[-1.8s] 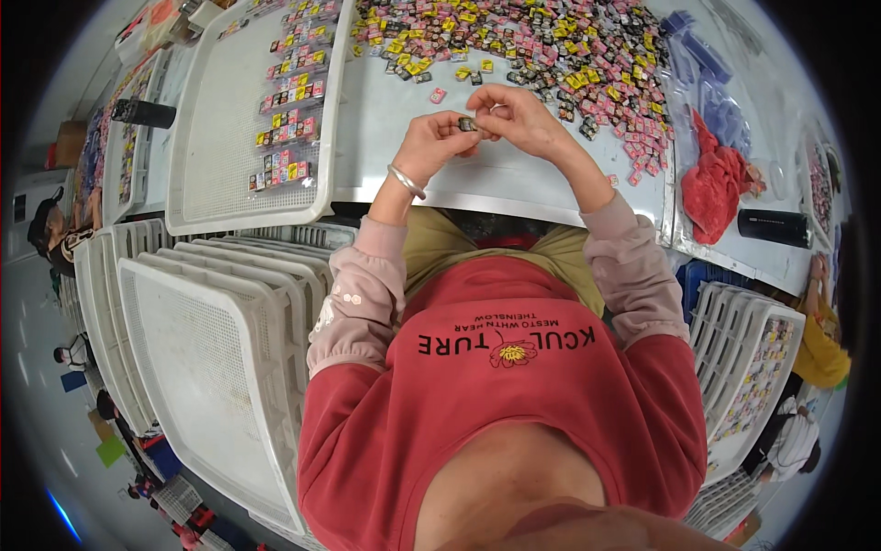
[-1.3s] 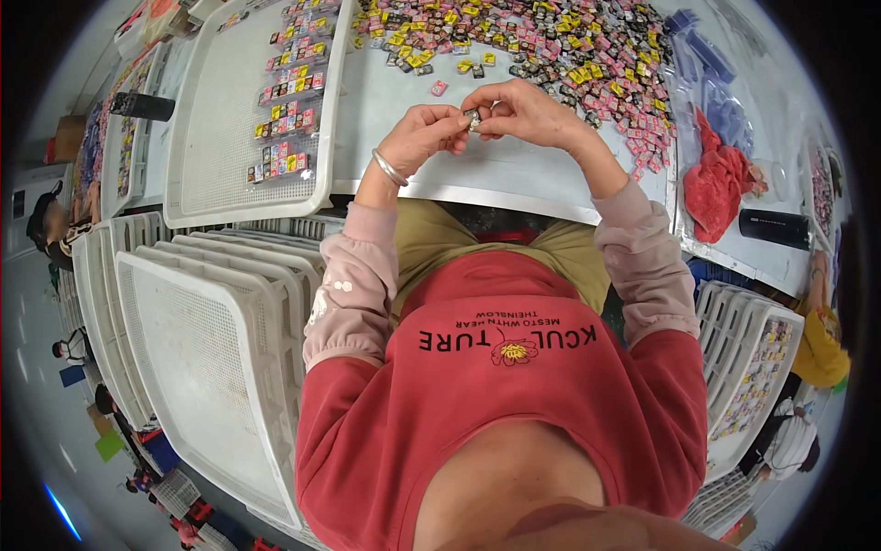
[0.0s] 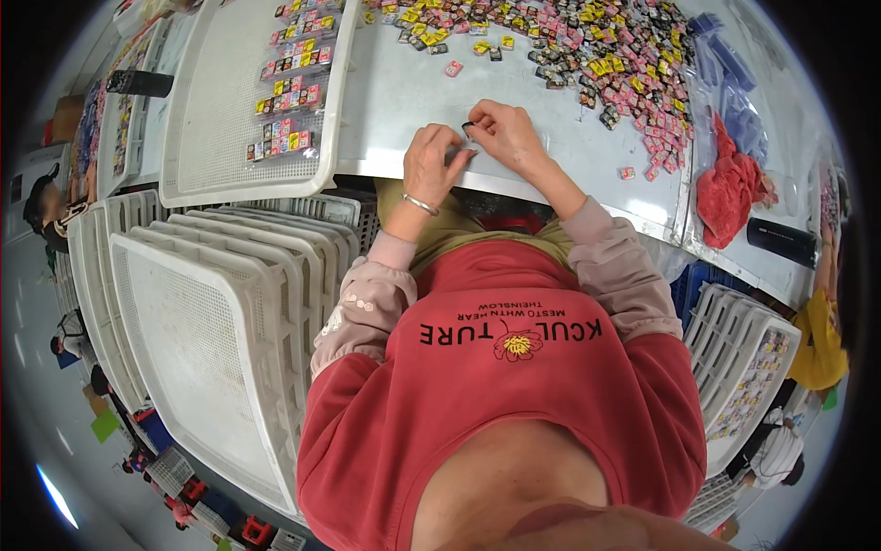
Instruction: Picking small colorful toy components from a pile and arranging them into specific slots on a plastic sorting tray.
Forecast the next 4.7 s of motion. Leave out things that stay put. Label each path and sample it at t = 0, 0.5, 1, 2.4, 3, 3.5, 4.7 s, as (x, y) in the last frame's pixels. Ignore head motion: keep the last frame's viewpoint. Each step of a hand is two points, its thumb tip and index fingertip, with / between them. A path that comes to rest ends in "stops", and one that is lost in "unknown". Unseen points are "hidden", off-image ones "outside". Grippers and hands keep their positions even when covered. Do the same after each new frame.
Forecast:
small black toy piece: (468, 128) (470, 120) (467, 134) (434, 117) (434, 117) hidden hidden
small pink toy piece: (453, 67) (453, 67) (453, 67) (473, 111) (445, 123) hidden hidden
small yellow toy piece: (482, 48) (482, 48) (482, 48) (482, 48) (482, 48) (478, 46) (458, 119)
left hand: (465, 152)/(457, 138) (468, 140)/(458, 115) (470, 155)/(463, 129) (449, 144)/(446, 124) (444, 144)/(443, 126) (453, 145)/(449, 115) (451, 148)/(454, 118)
right hand: (474, 129)/(473, 119) (475, 118)/(479, 113) (479, 129)/(474, 126) (467, 119)/(459, 106) (458, 116)/(449, 110) (477, 56)/(475, 41) (585, 90)/(587, 77)

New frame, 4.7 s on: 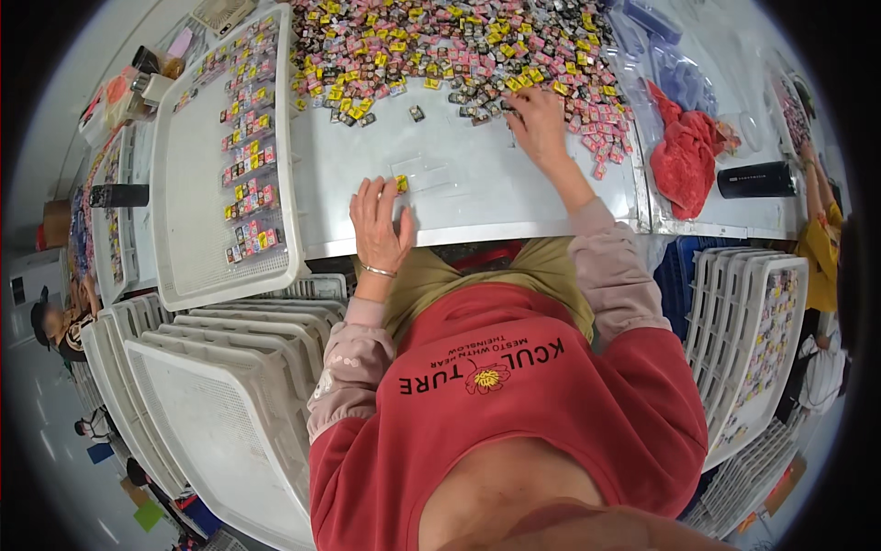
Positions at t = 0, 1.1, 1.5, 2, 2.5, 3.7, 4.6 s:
small gray-purple toy piece: hidden (484, 17) (495, 24) (485, 42) (415, 170) (414, 185) (411, 178)
right hand: (513, 111)/(511, 97) (490, 22)/(492, 29) (491, 26)/(495, 24) (496, 34)/(487, 31) (415, 160)/(408, 161) (429, 181)/(416, 178) (430, 186)/(417, 167)

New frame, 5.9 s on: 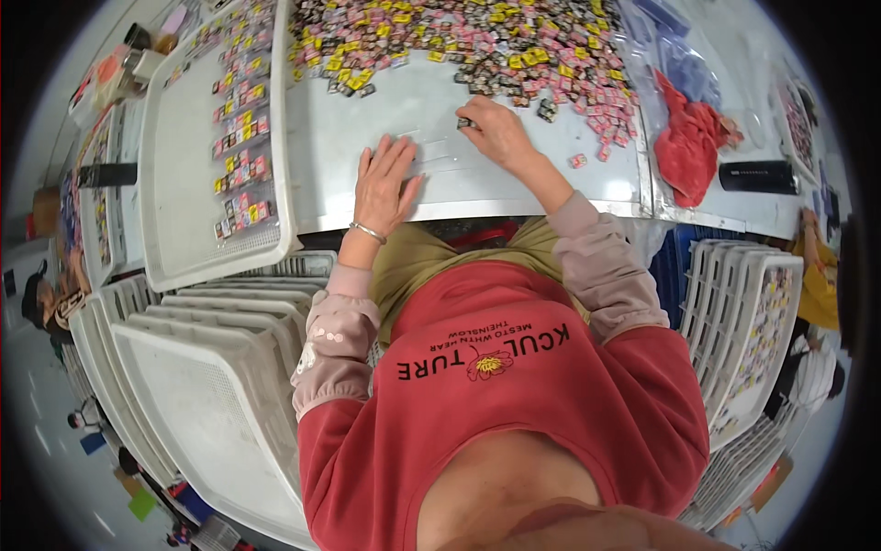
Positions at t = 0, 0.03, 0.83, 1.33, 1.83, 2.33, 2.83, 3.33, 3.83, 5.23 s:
small dark brown toy piece: (464, 123) (464, 122) (443, 127) (421, 136) (428, 147) (423, 151) stops
small pink toy piece: (577, 160) (577, 160) (577, 160) (577, 160) (577, 160) (577, 160) (577, 160) (561, 149) (443, 137) (431, 149)
small black toy piece: (545, 113) (545, 113) (545, 113) (545, 113) (545, 113) (545, 113) (545, 113) (545, 113) (545, 113) (521, 101)
left hand: (414, 177)/(411, 143) (417, 178)/(416, 143) (406, 163)/(395, 136) (416, 132)/(415, 124) (420, 168)/(407, 138) (424, 171)/(413, 136) (415, 174)/(412, 147) (379, 186)/(379, 168) (363, 179)/(362, 165) (420, 182)/(431, 155)
right hand: (467, 129)/(462, 113) (467, 130)/(462, 114) (452, 126)/(442, 115) (428, 136)/(416, 125) (439, 153)/(428, 140) (446, 155)/(429, 143) (590, 110)/(584, 99) (548, 149)/(547, 132) (454, 126)/(444, 123) (526, 107)/(515, 95)

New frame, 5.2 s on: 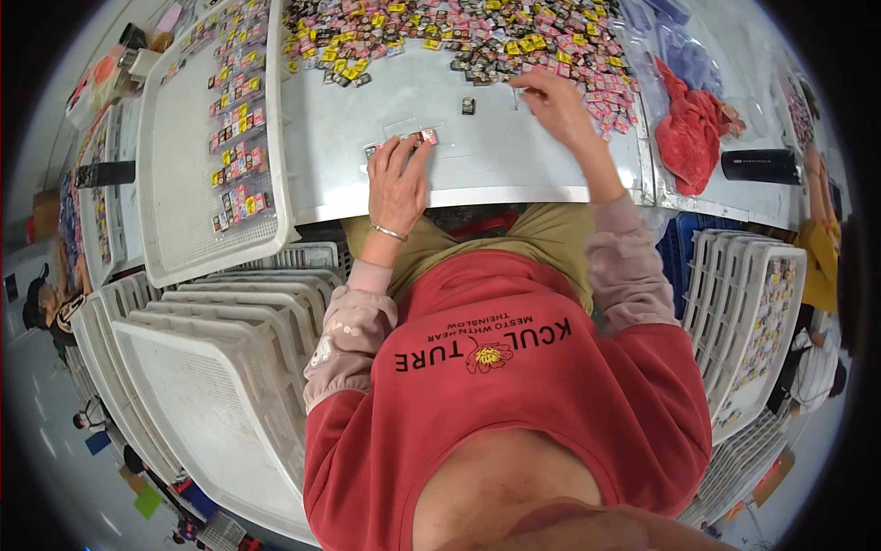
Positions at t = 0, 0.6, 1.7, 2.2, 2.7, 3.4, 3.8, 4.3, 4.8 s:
small black toy piece: (520, 87) (471, 109) (447, 138) (445, 135) (444, 133) hidden hidden hidden (442, 137)
left hand: (419, 170)/(430, 143) (370, 149)/(373, 134) (444, 167)/(441, 138) (435, 164)/(433, 140) (432, 162)/(431, 141) (441, 141)/(429, 125) (437, 137)/(433, 132) (431, 132)/(434, 130) (438, 161)/(438, 139)
right hand: (525, 94)/(514, 82) (485, 117)/(469, 101) (445, 126)/(439, 123) (451, 141)/(442, 128) (446, 138)/(446, 124) (445, 125)/(443, 121) (448, 124)/(441, 118) (445, 135)/(437, 111) (451, 143)/(441, 130)

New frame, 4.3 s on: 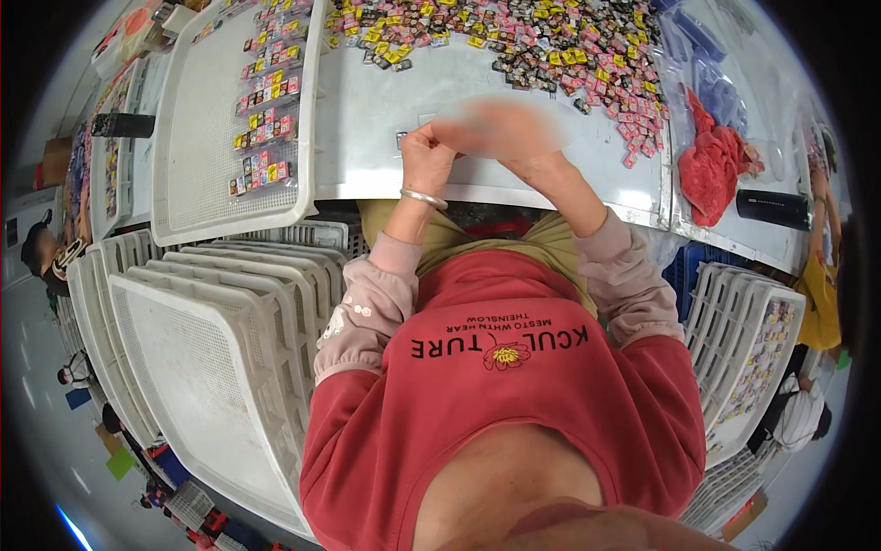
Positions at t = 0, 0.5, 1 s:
left hand: (463, 126)/(467, 125) (466, 156)/(469, 135) (458, 157)/(466, 137)
right hand: (478, 132)/(473, 107) (480, 140)/(472, 127) (489, 151)/(472, 129)

